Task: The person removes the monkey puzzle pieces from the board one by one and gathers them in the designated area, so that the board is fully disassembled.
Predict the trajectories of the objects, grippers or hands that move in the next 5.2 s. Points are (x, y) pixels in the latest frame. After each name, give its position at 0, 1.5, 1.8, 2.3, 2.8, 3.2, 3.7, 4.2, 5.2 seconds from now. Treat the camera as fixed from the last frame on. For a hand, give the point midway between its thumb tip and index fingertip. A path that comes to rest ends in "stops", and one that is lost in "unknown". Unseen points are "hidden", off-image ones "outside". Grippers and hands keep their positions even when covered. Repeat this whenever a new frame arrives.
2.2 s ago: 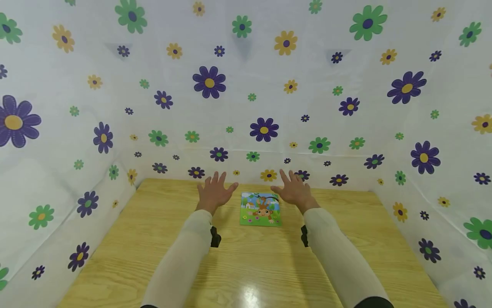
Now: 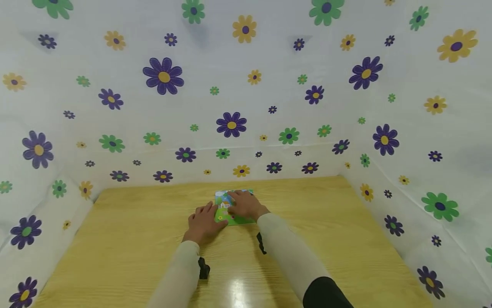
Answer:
right hand: (231, 198) (223, 198) stops

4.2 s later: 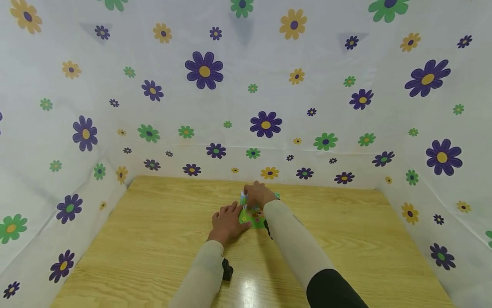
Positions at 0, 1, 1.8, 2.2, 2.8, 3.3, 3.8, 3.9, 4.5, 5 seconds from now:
puzzle corner piece with sky and treetop: (244, 198) (243, 197) (246, 197) (249, 197) (257, 198) (264, 205) (261, 217) (260, 220) (254, 238) (253, 241)
right hand: (248, 199) (246, 199) (247, 198) (249, 196) (258, 197) (263, 203) (263, 217) (263, 219) (257, 235) (256, 239)

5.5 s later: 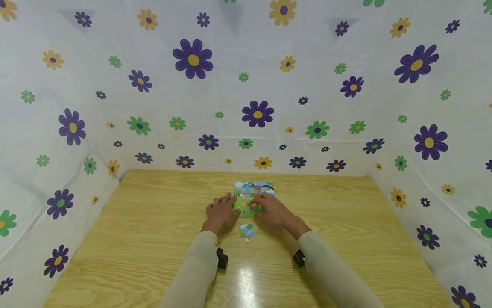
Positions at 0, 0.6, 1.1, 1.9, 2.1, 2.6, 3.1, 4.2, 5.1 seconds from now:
puzzle edge piece with branch and monkey tail: (254, 187) (254, 187) (254, 187) (250, 187) (250, 186) (252, 187) (255, 189) (261, 195) (261, 218)
right hand: (253, 209) (252, 194) (250, 188) (249, 187) (249, 187) (252, 186) (256, 186) (260, 195) (266, 217)

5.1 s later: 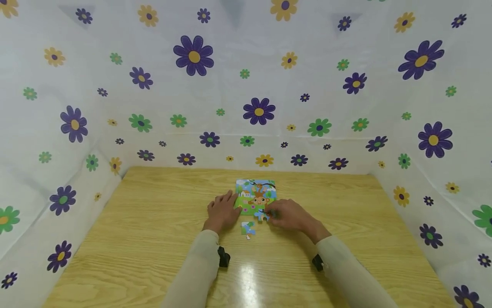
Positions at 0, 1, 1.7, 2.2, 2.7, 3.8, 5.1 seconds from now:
puzzle edge piece with branch and monkey tail: (262, 216) (263, 227) stops
puzzle corner piece with dark branch: (269, 186) (269, 186) (269, 186) (269, 186) (269, 186) (268, 185) (277, 209)
right hand: (267, 215) (268, 225) (268, 201) (264, 192) (263, 190) (268, 183) (280, 207)

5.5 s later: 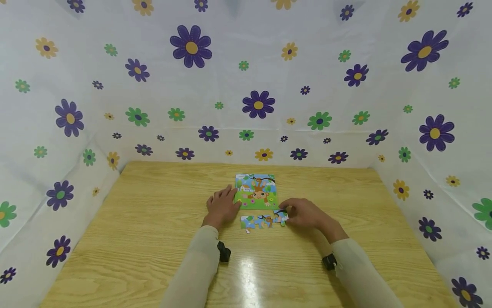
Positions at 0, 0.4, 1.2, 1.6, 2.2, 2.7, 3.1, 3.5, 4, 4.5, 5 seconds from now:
puzzle edge piece with little house: (243, 189) (243, 189) (243, 189) (243, 189) (243, 189) (244, 189) (245, 189) (247, 189) (252, 194) (254, 214) (253, 231)
right hand: (283, 213) (285, 216) (269, 195) (255, 191) (248, 188) (248, 188) (248, 188) (249, 190) (258, 194) (258, 213) (258, 229)

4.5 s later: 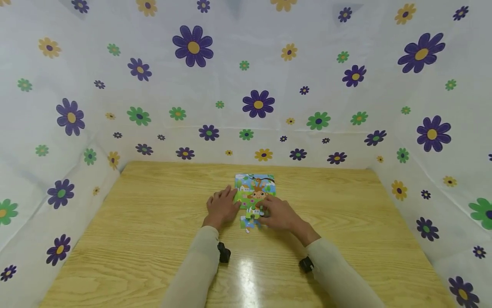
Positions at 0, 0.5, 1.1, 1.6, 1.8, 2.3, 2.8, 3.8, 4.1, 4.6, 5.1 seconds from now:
puzzle edge piece with little house: (254, 213) (253, 230) (249, 241) stops
right hand: (258, 212) (257, 228) (254, 240) (258, 214) (261, 205) (261, 196) (256, 191) (257, 188) stops

